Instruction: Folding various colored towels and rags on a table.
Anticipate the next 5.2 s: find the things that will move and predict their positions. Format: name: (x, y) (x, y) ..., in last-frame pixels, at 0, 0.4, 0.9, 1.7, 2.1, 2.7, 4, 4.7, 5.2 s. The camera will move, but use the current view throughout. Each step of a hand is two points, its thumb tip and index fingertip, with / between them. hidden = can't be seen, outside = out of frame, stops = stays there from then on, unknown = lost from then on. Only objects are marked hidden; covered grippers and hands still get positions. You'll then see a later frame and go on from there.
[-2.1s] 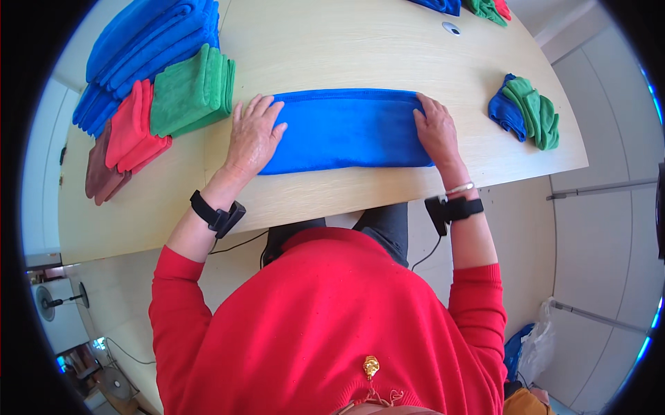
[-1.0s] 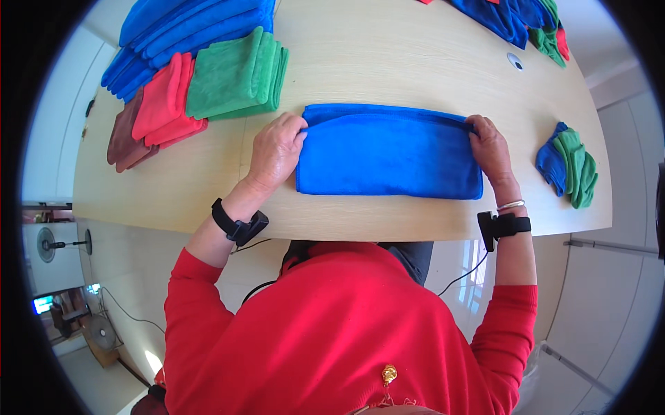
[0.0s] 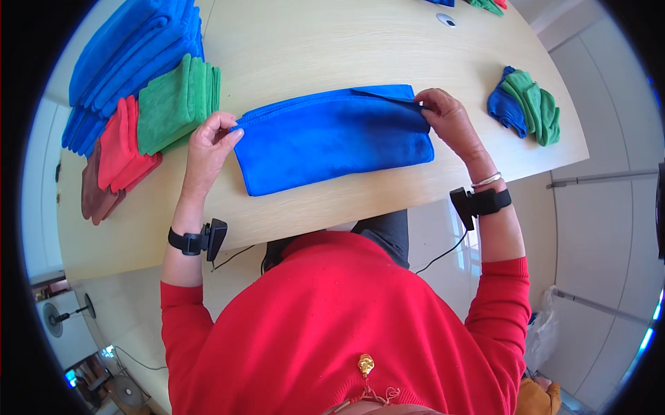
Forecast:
blue microfiber towel: (332, 138) (335, 137) (335, 139) (335, 140) (319, 141) (323, 144) (340, 140) (323, 143) (324, 88)
left hand: (240, 132)/(234, 130) (246, 140)/(241, 138) (247, 141)/(242, 140) (235, 137)/(228, 129) (396, 147)/(396, 136) (393, 137)/(390, 136) (342, 159)/(339, 131) (238, 142)/(238, 135) (205, 62)/(200, 63)
right hand: (425, 111)/(418, 101) (414, 98)/(406, 89) (410, 92)/(401, 86) (441, 141)/(437, 137) (415, 149)/(414, 140) (413, 156)/(415, 151) (421, 146)/(417, 135) (437, 140)/(435, 129) (494, 75)/(490, 68)

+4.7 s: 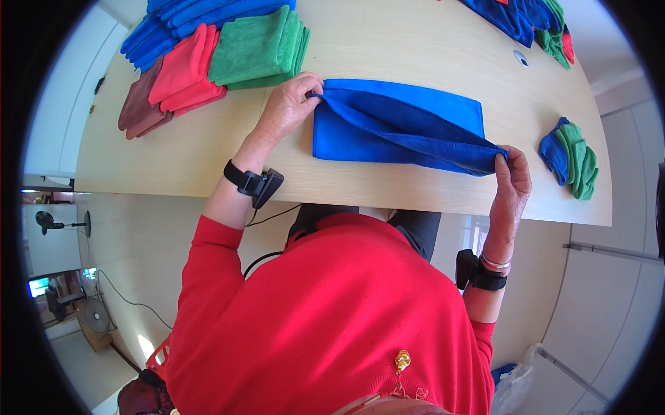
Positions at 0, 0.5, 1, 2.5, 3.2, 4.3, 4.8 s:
blue microfiber towel: (400, 127) (425, 76) (465, 52) (430, 111) (416, 115) (420, 97) (428, 110)
left hand: (314, 100)/(317, 93) (328, 10)/(322, 8) outside (309, 136)/(315, 129) (343, 61)/(341, 61) (383, 104)/(395, 77) (351, 127)/(361, 94)
right hand: (500, 156)/(501, 147) (559, 117)/(556, 110) (615, 111)/(608, 96) (486, 198)/(485, 191) (497, 125)/(494, 126) (418, 126)/(433, 99) (473, 173)/(496, 152)

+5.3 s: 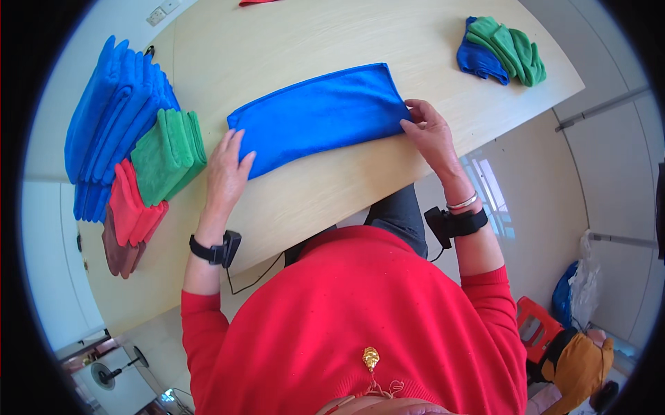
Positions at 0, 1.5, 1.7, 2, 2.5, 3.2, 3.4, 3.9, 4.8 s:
blue microfiber towel: (317, 116) (317, 137) (313, 136) (315, 136) (316, 133) (315, 133) (311, 133) (310, 128) (340, 119)
left hand: (254, 154)/(244, 131) (239, 186)/(229, 174) (268, 163)/(257, 137) (286, 167)/(275, 135) (300, 144)/(292, 113) (250, 153)/(232, 148) (255, 149)/(242, 144) (253, 111)/(261, 104) (344, 83)/(338, 79)
right hand: (404, 122)/(408, 102) (421, 134)/(412, 118) (336, 143)/(335, 112) (334, 135)/(342, 102) (313, 131)/(315, 100) (332, 121)/(339, 87) (307, 124)/(315, 91) (312, 123)/(318, 95) (330, 157)/(328, 130)

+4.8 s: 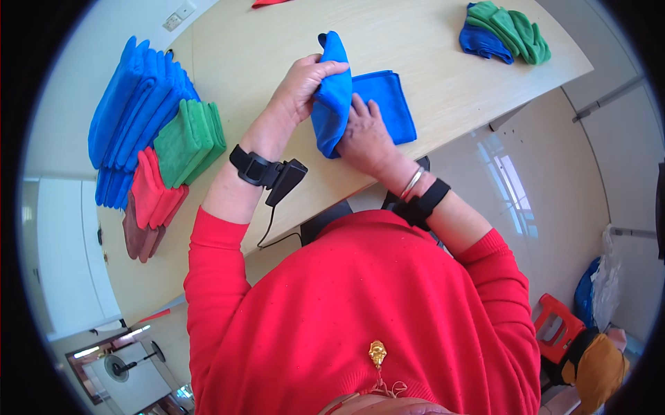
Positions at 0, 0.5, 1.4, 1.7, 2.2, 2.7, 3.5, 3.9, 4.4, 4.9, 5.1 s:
blue microfiber towel: (348, 101) (364, 110) (357, 119) (356, 120) (346, 127) (82, 209) (102, 170) (102, 176) hidden hidden hidden
left hand: (346, 63)/(343, 63) (401, 93)/(385, 96) (361, 157)/(351, 109) (342, 118)/(314, 104) (326, 114)/(329, 113) (65, 219)/(68, 211) (99, 175)/(101, 175) (98, 187)/(102, 188) (82, 153)/(85, 150) (397, 24)/(394, 28) (461, 40)/(445, 37)
right hand: (340, 137)/(338, 112) (352, 188)/(340, 157) (369, 101)/(370, 77) (374, 98)/(375, 75) (379, 102)/(376, 79) (403, 111)/(398, 94) (407, 107)/(404, 89) (403, 107)/(401, 90) (395, 116)/(393, 95) (445, 99)/(455, 80) (449, 92)/(463, 76)

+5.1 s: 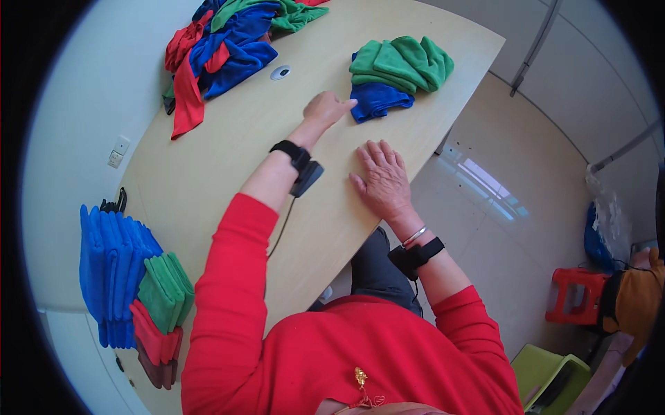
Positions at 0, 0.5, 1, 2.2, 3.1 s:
blue microfiber towel: (376, 100) (282, 74) (199, 224) (231, 270) (252, 226)
left hand: (353, 105)/(338, 107) (254, 44)/(253, 49) (170, 186)/(169, 178) (192, 239)/(200, 227) (214, 299)/(214, 290)
right hand: (356, 174)/(364, 148) (357, 172)/(367, 145) (260, 220)/(242, 180) (257, 211)/(257, 209) (397, 162)/(397, 161)

